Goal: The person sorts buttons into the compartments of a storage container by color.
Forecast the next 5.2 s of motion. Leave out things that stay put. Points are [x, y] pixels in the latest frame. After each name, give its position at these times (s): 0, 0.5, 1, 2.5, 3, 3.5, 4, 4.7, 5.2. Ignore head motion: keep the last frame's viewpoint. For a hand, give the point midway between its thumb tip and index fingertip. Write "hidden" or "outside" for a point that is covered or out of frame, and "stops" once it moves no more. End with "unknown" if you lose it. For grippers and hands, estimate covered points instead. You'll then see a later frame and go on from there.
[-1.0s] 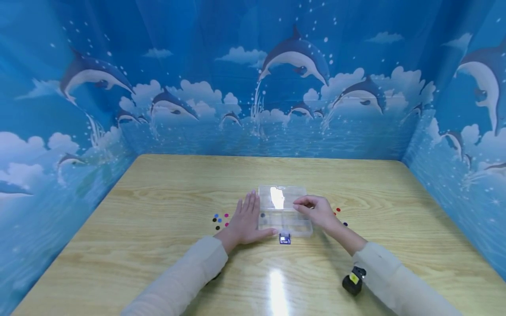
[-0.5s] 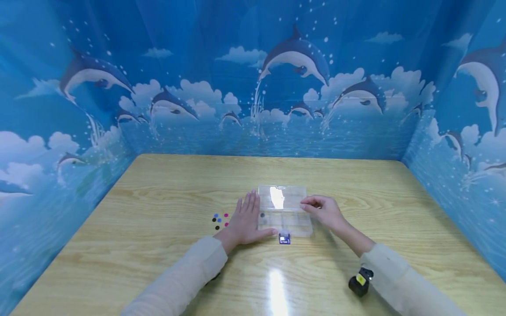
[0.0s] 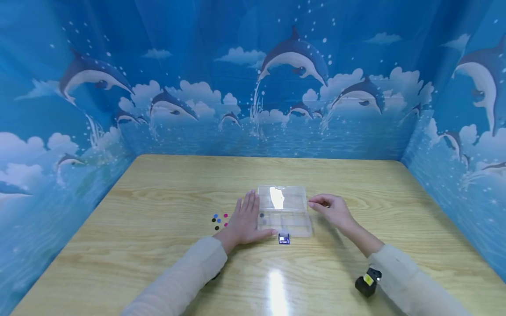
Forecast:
right hand: [310, 203] [318, 203] [327, 204] [331, 212] [332, 214] [333, 214] [334, 214] [334, 210] [330, 210]

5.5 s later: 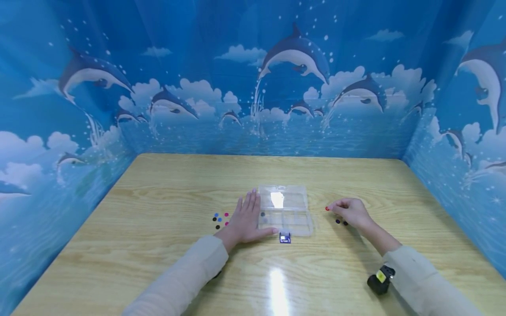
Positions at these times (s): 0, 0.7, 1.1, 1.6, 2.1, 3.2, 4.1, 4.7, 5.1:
red button: [327, 209] [323, 208] [319, 207] [313, 207] [304, 206] [285, 207] [279, 210] [277, 215] [277, 215]
right hand: [330, 208] [326, 206] [321, 206] [315, 206] [306, 206] [288, 206] [281, 209] stops

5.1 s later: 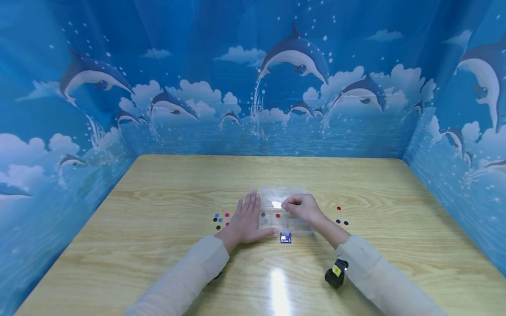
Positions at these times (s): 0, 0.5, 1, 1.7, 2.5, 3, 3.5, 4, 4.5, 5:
right hand: [283, 206] [286, 205] [291, 204] [298, 203] [308, 203] [315, 202] [322, 202] [328, 200] [333, 198] [333, 198]

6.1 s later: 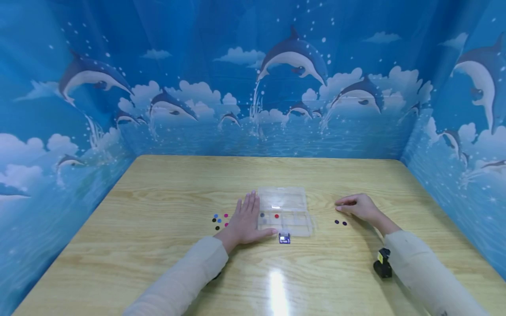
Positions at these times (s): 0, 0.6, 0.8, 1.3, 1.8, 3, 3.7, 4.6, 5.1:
red button: [338, 209] [337, 208] [337, 208] [337, 208] [337, 207] [336, 206] [333, 205] [325, 205] [321, 204]
right hand: [336, 206] [336, 207] [336, 208] [337, 208] [339, 207] [339, 206] [336, 205] [328, 203] [323, 203]

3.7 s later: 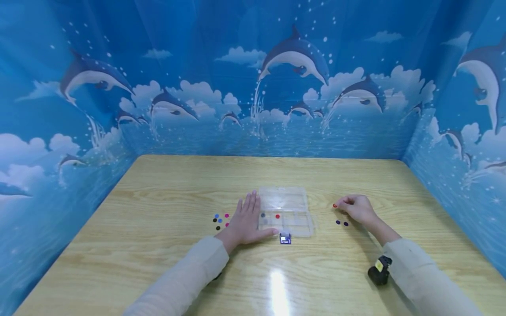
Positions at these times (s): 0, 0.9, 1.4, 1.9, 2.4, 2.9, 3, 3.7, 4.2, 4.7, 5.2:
red button: [334, 205] [326, 205] [322, 204] [316, 204] [310, 204] [304, 204] [302, 204] [292, 205] [285, 205] [279, 208] [277, 211]
right hand: [337, 205] [329, 204] [325, 203] [319, 202] [314, 203] [307, 203] [305, 203] [296, 204] [289, 204] [283, 207] [280, 209]

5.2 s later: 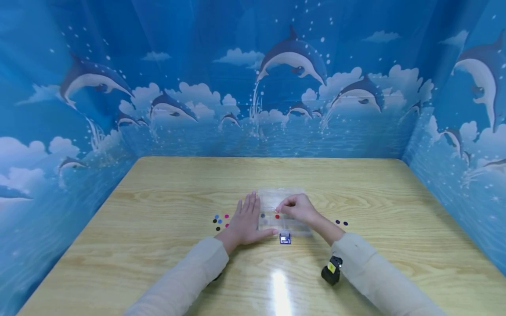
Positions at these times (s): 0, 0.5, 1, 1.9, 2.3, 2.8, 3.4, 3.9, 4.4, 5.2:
right hand: [279, 210] [279, 211] [279, 210] [288, 205] [292, 205] [300, 205] [311, 205] [320, 207] [326, 208] [336, 209]

